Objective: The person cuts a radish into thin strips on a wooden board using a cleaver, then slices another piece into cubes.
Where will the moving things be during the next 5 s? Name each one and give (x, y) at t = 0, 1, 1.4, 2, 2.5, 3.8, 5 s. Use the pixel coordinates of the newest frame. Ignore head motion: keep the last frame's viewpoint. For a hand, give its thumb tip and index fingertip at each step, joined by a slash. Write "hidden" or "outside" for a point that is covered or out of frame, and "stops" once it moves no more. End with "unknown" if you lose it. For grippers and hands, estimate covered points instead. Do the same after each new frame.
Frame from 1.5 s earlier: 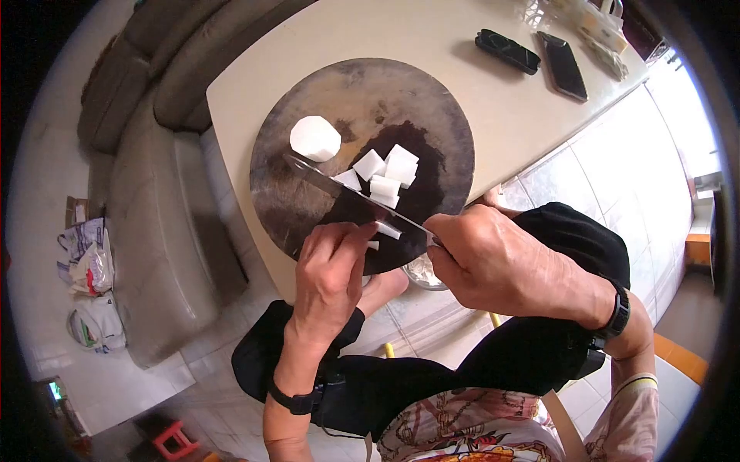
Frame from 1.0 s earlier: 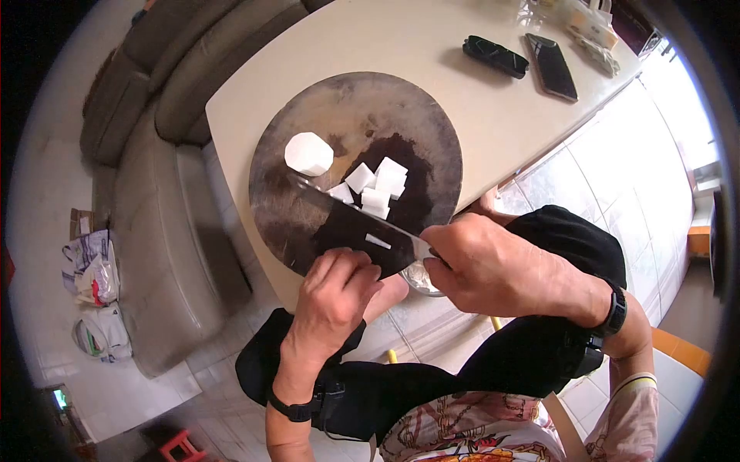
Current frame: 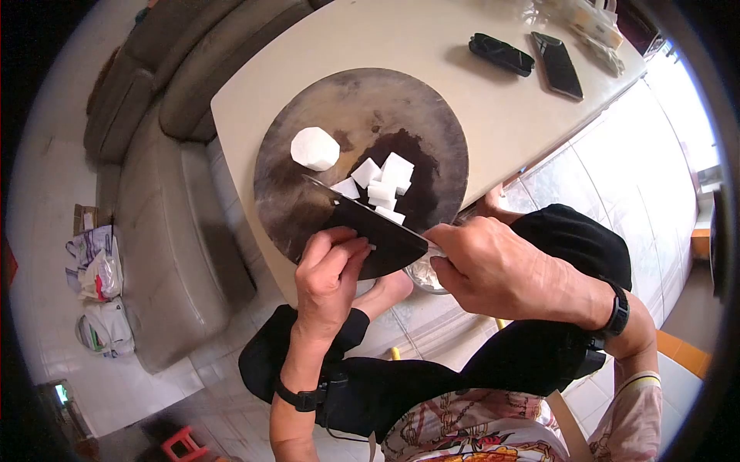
steel cleaver with black handle: (370, 219) (361, 245) (359, 256) (359, 256) (365, 253) (352, 249) (360, 204)
left hand: (359, 253)/(361, 241) (362, 266)/(357, 252) (360, 268)/(356, 260) (378, 275)/(357, 262) (369, 273)/(353, 256) (360, 271)/(355, 254) (336, 247)/(332, 237)
right hand: (444, 269)/(451, 262) (451, 293)/(445, 272) (454, 305)/(442, 272) (454, 309)/(443, 281) (451, 304)/(445, 285) (442, 291)/(439, 276) (423, 244)/(438, 260)

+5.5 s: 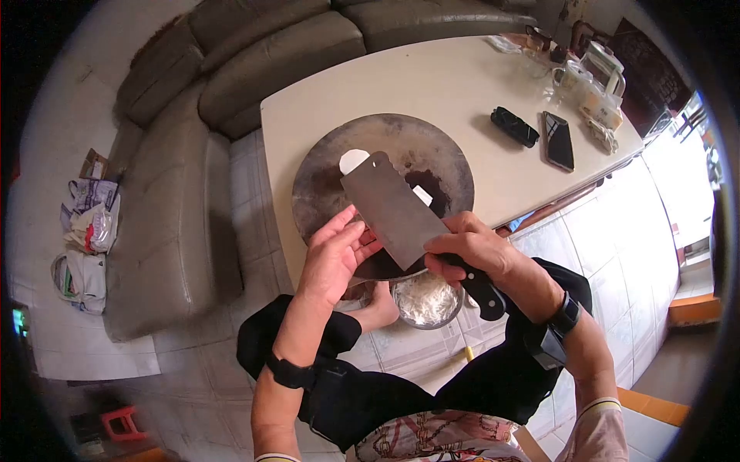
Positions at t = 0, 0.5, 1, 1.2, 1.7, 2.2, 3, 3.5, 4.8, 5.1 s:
steel cleaver with black handle: (393, 210) (453, 146) (497, 125) (506, 137) (495, 134) (496, 139) (452, 168) (414, 193) (421, 208) (419, 210)
left hand: (359, 222)/(363, 204) (337, 208)/(333, 198) (325, 207)/(321, 199) (323, 208)/(321, 199) (308, 204)/(303, 195) (325, 212)/(322, 200) unknown
right hand: (428, 247)/(433, 262) (475, 181)/(474, 204) (505, 152)/(502, 167) (499, 150)/(499, 164) (481, 146)/(482, 155) (482, 149)/(481, 156) unknown

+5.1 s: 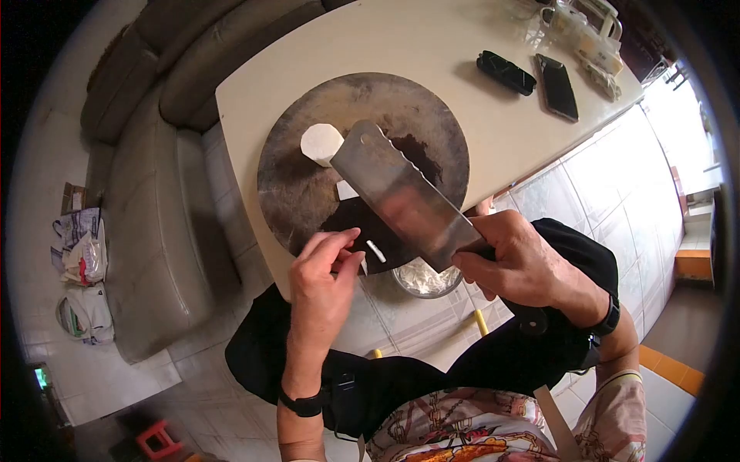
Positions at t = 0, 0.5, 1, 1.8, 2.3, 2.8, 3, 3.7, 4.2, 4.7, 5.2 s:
steel cleaver with black handle: (402, 194) (418, 252) (420, 272) (392, 241) (399, 245) (408, 262) (406, 260) (374, 247) (399, 250) (407, 264) (395, 273)
thin white radish slice: (376, 251) (378, 248) (382, 248) (384, 246) (381, 248) (380, 248) (379, 248) (375, 247) (366, 263) stops
left hand: (358, 258)/(358, 232) (374, 261)/(377, 252) (372, 260)/(377, 250) (375, 259)/(377, 250) (374, 262)/(376, 251) (372, 260)/(375, 249) (371, 261)/(375, 250) (372, 265)/(375, 253) (369, 263)/(363, 249) (357, 269)/(359, 256) (363, 270)/(362, 262)
right hand: (461, 262)/(463, 263) (478, 312)/(485, 308) (471, 337)/(482, 330) (438, 301)/(448, 293) (457, 317)/(466, 306) (462, 330)/(471, 321) (463, 330)/(470, 321) (433, 312)/(439, 300) (459, 325)/(465, 314) (458, 328)/(464, 323) (455, 338)/(462, 330)

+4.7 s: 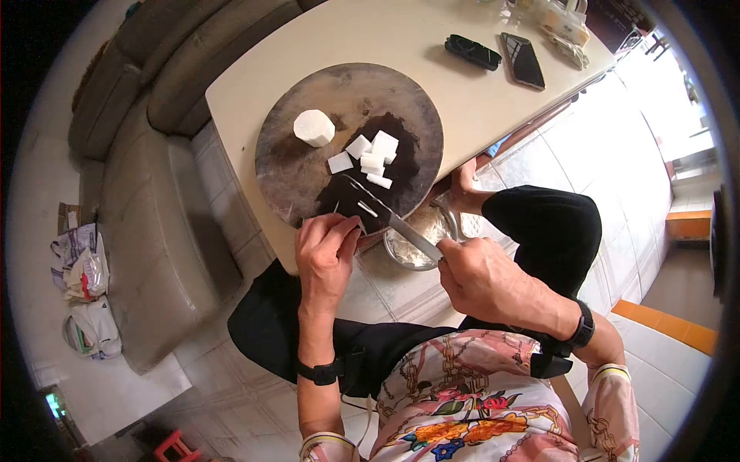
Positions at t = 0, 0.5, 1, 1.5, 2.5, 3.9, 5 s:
steel cleaver with black handle: (394, 218) (385, 227) (382, 237) (385, 230) (372, 236) (413, 212) (363, 276)
left hand: (352, 232)/(352, 219) (357, 232)/(355, 224) (356, 237)/(356, 226) (357, 238)/(357, 225) (355, 238)/(356, 228) (335, 258)/(334, 243) (318, 250)/(325, 245)
right hand: (447, 272)/(452, 266) (446, 281)/(452, 273) (454, 291)/(455, 276) (458, 287)/(457, 273) (442, 285)/(441, 274) (462, 268)/(477, 274) (433, 295)/(429, 289)

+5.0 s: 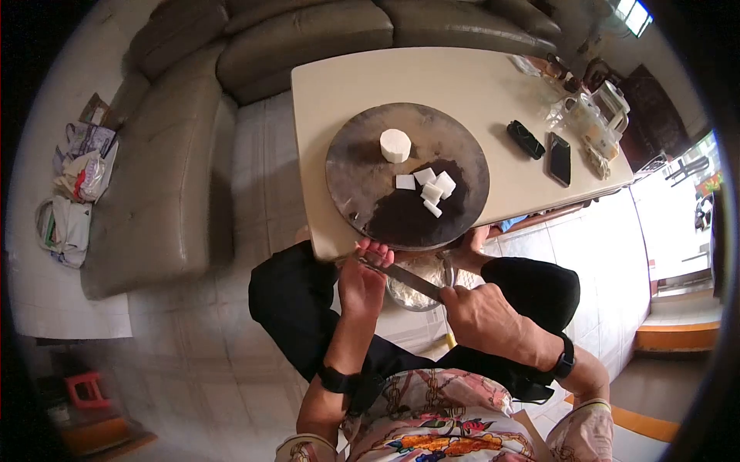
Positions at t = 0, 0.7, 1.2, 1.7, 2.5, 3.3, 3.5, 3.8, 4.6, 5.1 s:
steel cleaver with black handle: (402, 276) (530, 255) (536, 251) (538, 250) (536, 249) (530, 250) (525, 248) (522, 250) stops
white radish slice: (430, 199) (430, 199) (430, 199) (430, 199) (430, 199) (430, 199) (432, 200) (422, 218) (422, 221) (433, 216)
left hand: (357, 246)/(366, 244) (413, 282)/(413, 278) (405, 274)/(406, 275) (415, 274)/(408, 264) (413, 272)/(409, 269) (446, 224)/(443, 203) (441, 219)/(435, 196) (429, 226)/(422, 201) (415, 229)/(410, 202) (424, 230)/(423, 204)
right hand: (456, 309)/(456, 302) (549, 300)/(542, 311) (554, 297)/(548, 309) (556, 297)/(549, 311) (555, 297)/(549, 313) (546, 295)/(541, 312) (542, 296)/(538, 312) (539, 296)/(535, 314) stops

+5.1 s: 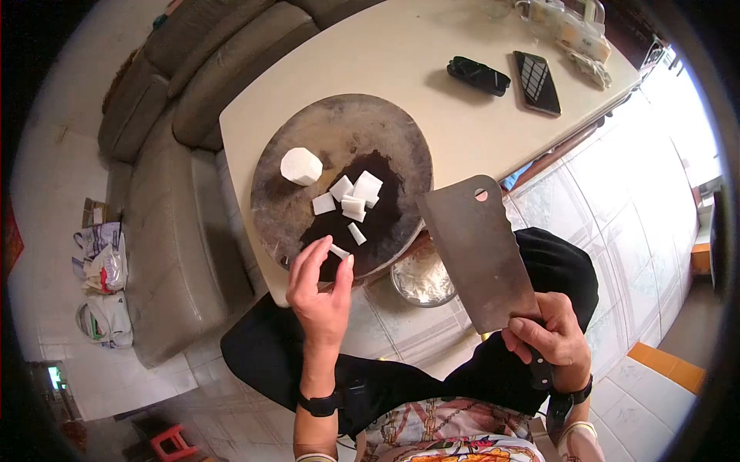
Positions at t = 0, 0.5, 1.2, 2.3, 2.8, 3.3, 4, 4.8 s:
white radish slice: (356, 233) (356, 231) (344, 240) (342, 245) hidden hidden (338, 241) (338, 241)
white radish slice: (353, 204) (353, 204) (353, 204) (353, 204) (353, 207) (345, 201) (344, 231) (342, 232)
left hand: (348, 259)/(330, 234) (356, 242)/(341, 213) (355, 245)/(342, 234) (354, 243)/(336, 240) (360, 218)/(340, 202) (349, 211)/(334, 192) (351, 238)/(338, 221) (359, 221)/(343, 209)

